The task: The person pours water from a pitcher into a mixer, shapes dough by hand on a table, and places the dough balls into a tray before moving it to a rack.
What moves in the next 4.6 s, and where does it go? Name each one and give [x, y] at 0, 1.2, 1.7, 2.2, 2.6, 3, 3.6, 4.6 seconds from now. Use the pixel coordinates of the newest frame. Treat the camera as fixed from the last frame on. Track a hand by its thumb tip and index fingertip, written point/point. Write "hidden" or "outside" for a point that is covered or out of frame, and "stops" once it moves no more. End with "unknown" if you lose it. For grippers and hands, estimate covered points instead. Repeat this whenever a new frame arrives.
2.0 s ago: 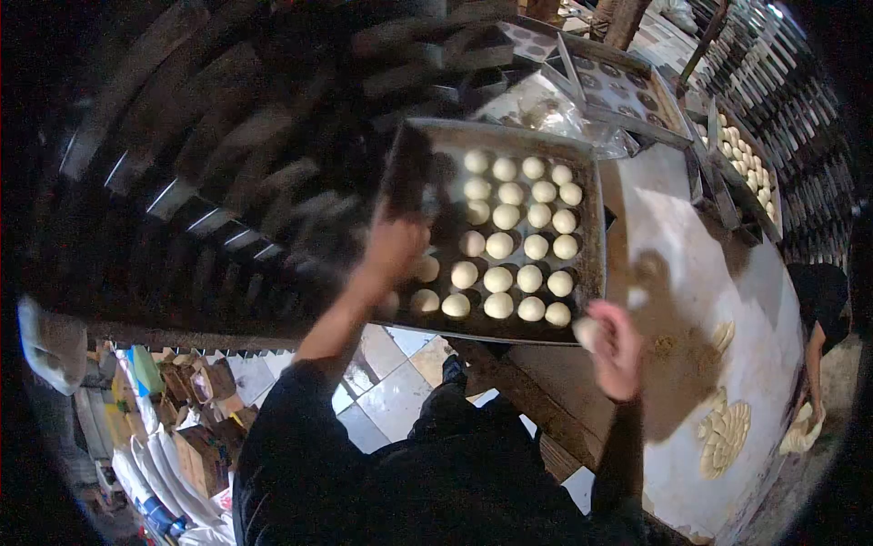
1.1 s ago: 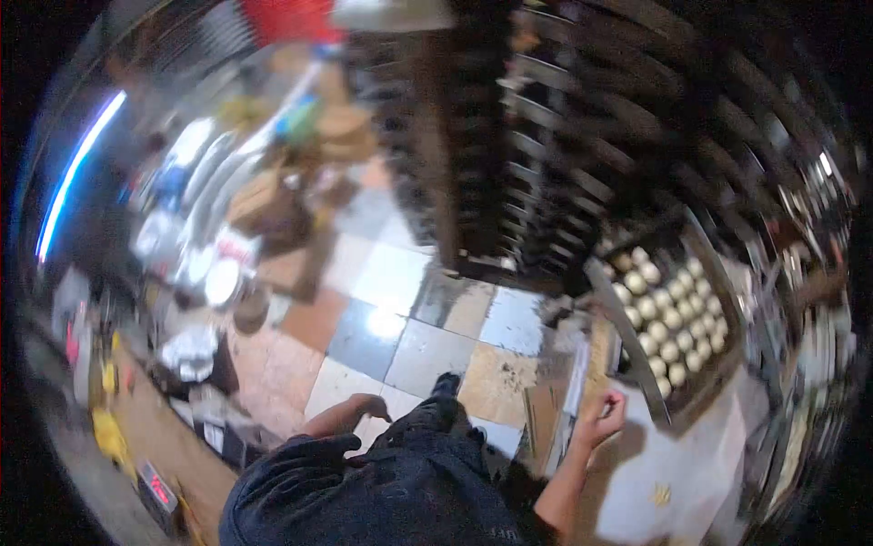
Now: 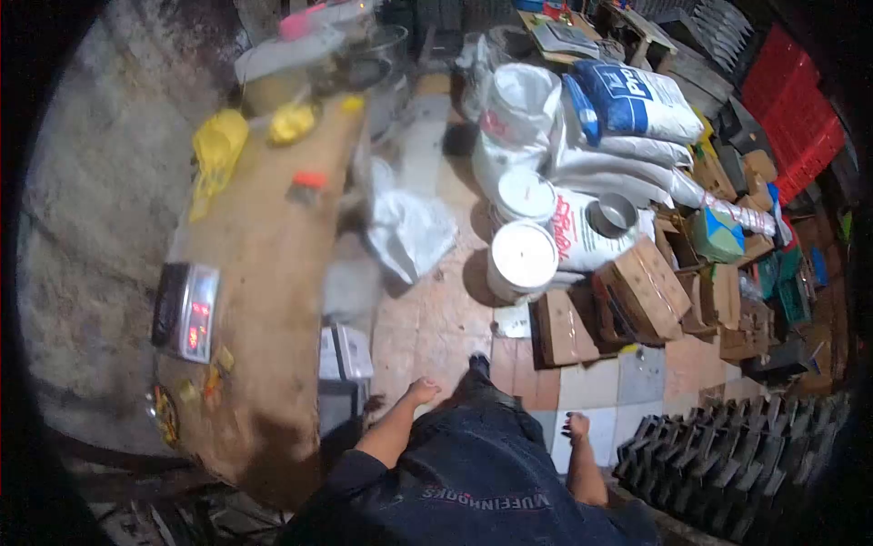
pink plastic water dipper: [297, 23] [297, 23] [297, 23] [294, 23] [304, 13] outside [378, 17] [383, 27]
left hand: [443, 386]/[434, 381] [415, 142]/[413, 145] [404, 127]/[400, 131] [412, 109]/[407, 117] [433, 106]/[434, 111] [424, 89]/[417, 91] [420, 77]/[418, 83] [423, 77]/[416, 82]
right hand: [569, 409]/[565, 410] [490, 84]/[488, 88] outside [299, 16]/[300, 20] [305, 8]/[315, 10] outside [385, 9]/[386, 12] [388, 19]/[392, 22]

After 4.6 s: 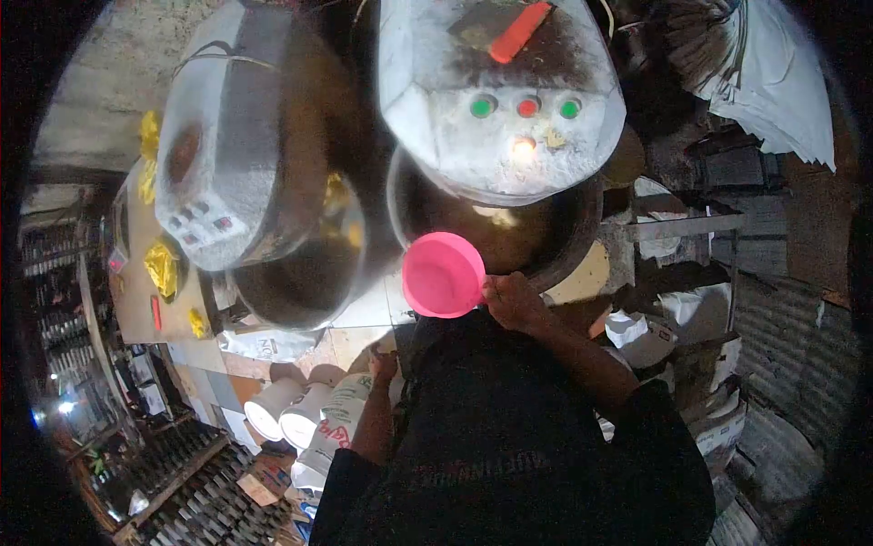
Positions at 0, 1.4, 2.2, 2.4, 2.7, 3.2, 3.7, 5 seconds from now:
pink plastic water dipper: [445, 274] [442, 284] [438, 289] [437, 290] [435, 290] [431, 291] [352, 268] [143, 173]
left hand: [394, 347]/[379, 338] [398, 351]/[384, 339] [402, 354]/[391, 349] [401, 355]/[393, 351] [398, 355]/[395, 353] [397, 358]/[394, 358] [373, 371]/[372, 372] [298, 410]/[304, 410]
right hand: [485, 280]/[486, 290] [479, 290]/[481, 294] [480, 292]/[484, 298] [476, 302]/[482, 297] [475, 302]/[481, 293] [475, 301]/[474, 292] [386, 257]/[412, 255] [111, 150]/[123, 150]

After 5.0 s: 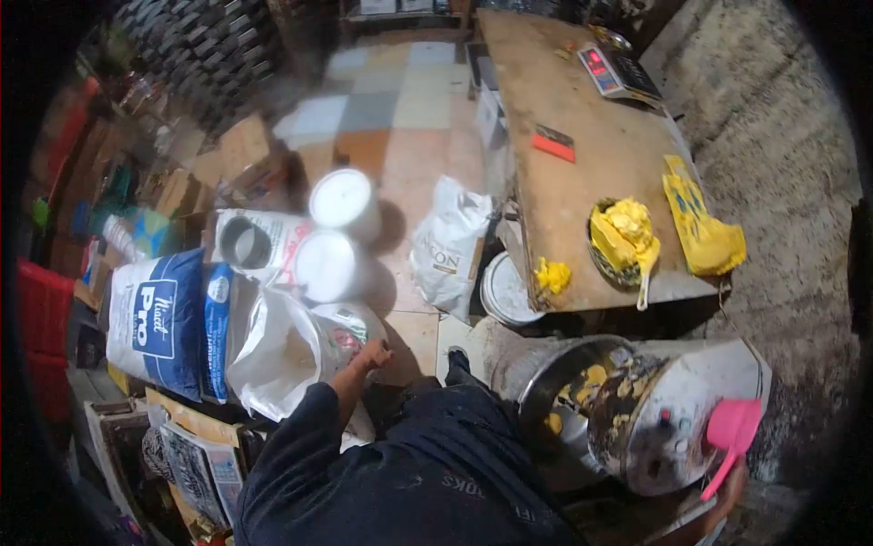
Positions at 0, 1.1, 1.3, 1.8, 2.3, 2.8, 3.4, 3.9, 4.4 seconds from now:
left hand: [392, 348]/[386, 346] [343, 232]/[340, 239] [351, 177]/[351, 187] [367, 91]/[364, 95] [375, 49]/[375, 51] [393, 3]/[391, 5] outside outside outside
right hand: [758, 457]/[750, 456] [567, 35]/[563, 38] [522, 7]/[523, 10] outside [457, 62]/[456, 64] [455, 12]/[459, 14] outside stops

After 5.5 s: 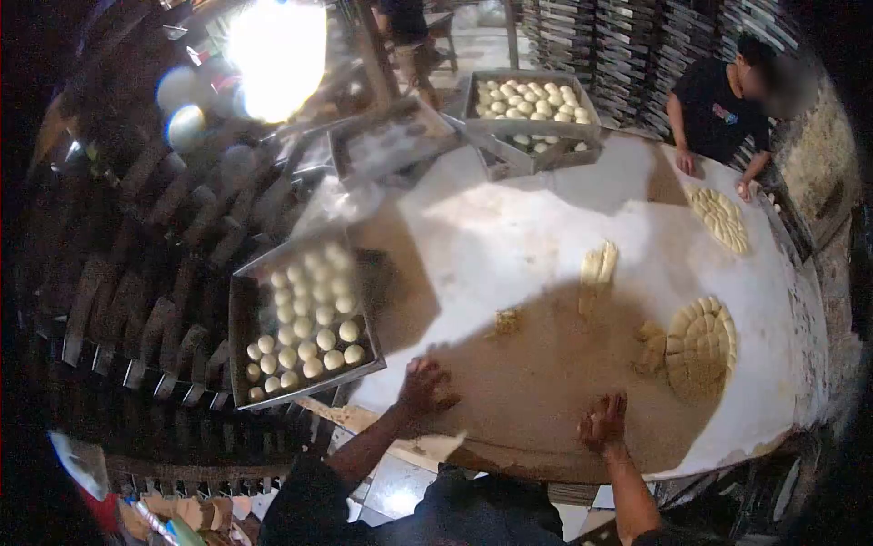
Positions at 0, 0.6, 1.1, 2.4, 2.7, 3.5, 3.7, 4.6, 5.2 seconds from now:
round dough ball: [438, 386] [490, 389] [478, 389] [439, 420] [452, 357] [443, 416] [289, 345] hidden hidden
round dough ball: [593, 425] [582, 384] [575, 393] [530, 365] [569, 372] [573, 395] [425, 326] hidden hidden
round dough ball: hidden hidden hidden hidden hidden hidden hidden [658, 344] [653, 365]
left hand: [455, 405]/[454, 385] [499, 384]/[496, 377] [482, 375]/[482, 364] [442, 406]/[435, 397] [467, 348]/[459, 341] [426, 411]/[434, 390] [272, 350]/[275, 334] [564, 389]/[578, 358] [629, 367]/[625, 350]
right hand: [579, 414]/[594, 401] [562, 393]/[571, 383] [567, 376]/[575, 375] [514, 354]/[521, 341] [553, 371]/[560, 363] [561, 379]/[564, 383] [418, 319]/[423, 323] [593, 389]/[598, 394] [635, 383]/[646, 377]

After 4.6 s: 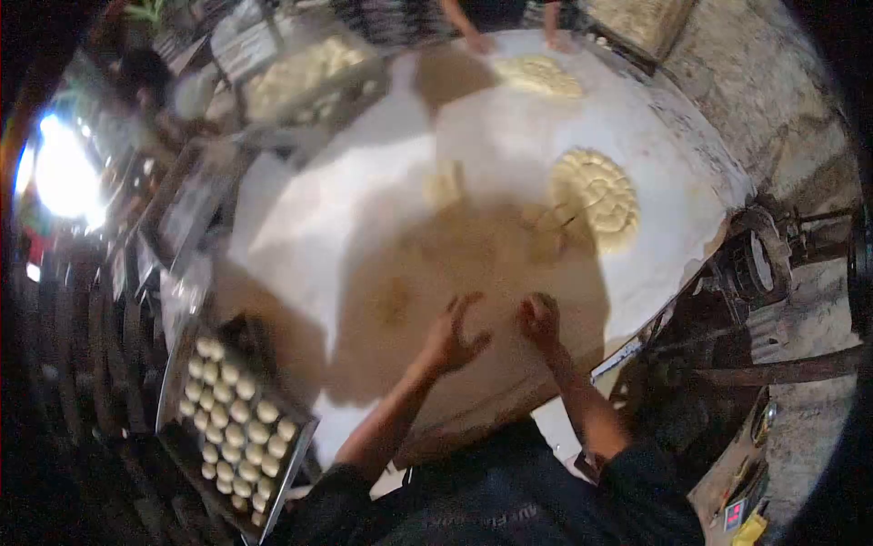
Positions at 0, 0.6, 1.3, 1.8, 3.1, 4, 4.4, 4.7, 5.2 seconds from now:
round dough ball: [544, 246] [533, 246] [370, 429] [378, 421] [387, 416] [185, 461] hidden hidden hidden
round dough ball: [548, 222] [556, 245] [413, 405] [537, 361] [492, 327] hidden hidden hidden hidden
small dough piece: hidden hidden [532, 255] [532, 255] [532, 255] [532, 255] [494, 291] [466, 317] [479, 324]
left hand: [485, 326]/[476, 289] [533, 261]/[519, 246] [381, 414]/[357, 409] [394, 406]/[384, 398] [402, 407]/[397, 387] [195, 451]/[163, 433] [365, 298]/[354, 268] [484, 310]/[473, 291] [491, 313]/[481, 293]
right hand: [514, 303]/[521, 303] [549, 271]/[556, 258] [405, 410]/[417, 391] [515, 358]/[525, 338] [476, 324]/[478, 316] [238, 389]/[227, 372] [516, 270]/[517, 250] [485, 257]/[479, 237] [486, 210]/[477, 202]

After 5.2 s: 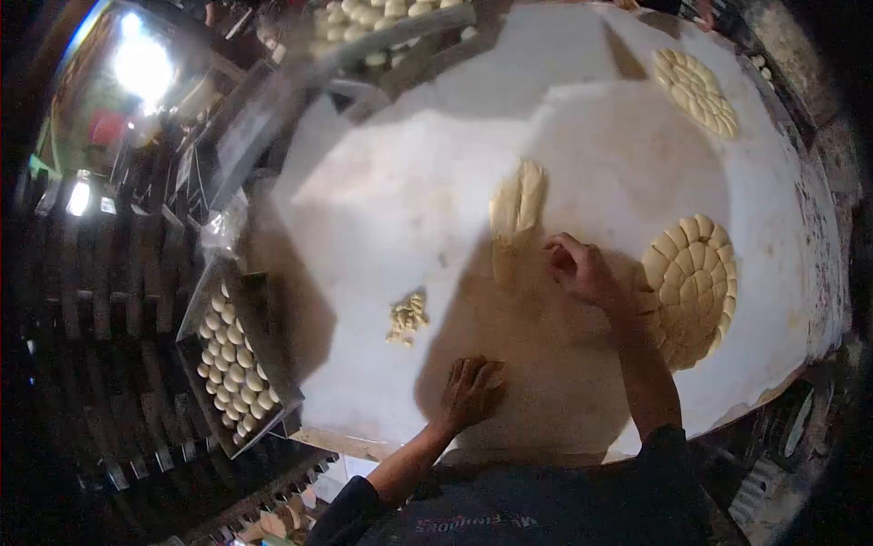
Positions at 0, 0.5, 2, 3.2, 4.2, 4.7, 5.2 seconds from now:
small dough piece: [488, 379] [490, 379] [369, 393] [390, 458] [394, 370] [387, 381] [391, 389]
soft dough piece: [507, 262] [528, 269] [542, 417] [383, 483] [518, 409] [504, 387] [504, 392]
left hand: [502, 381]/[500, 360] [499, 386]/[494, 359] [386, 410]/[377, 394] [381, 481]/[377, 465] [415, 367]/[383, 331] [391, 384]/[385, 375] [387, 388]/[387, 383]
right hand: [552, 266]/[545, 251] [548, 281]/[542, 262] [523, 407]/[538, 404] [364, 478]/[368, 460] [496, 405]/[509, 399] [486, 388]/[498, 372] [492, 382]/[506, 368]

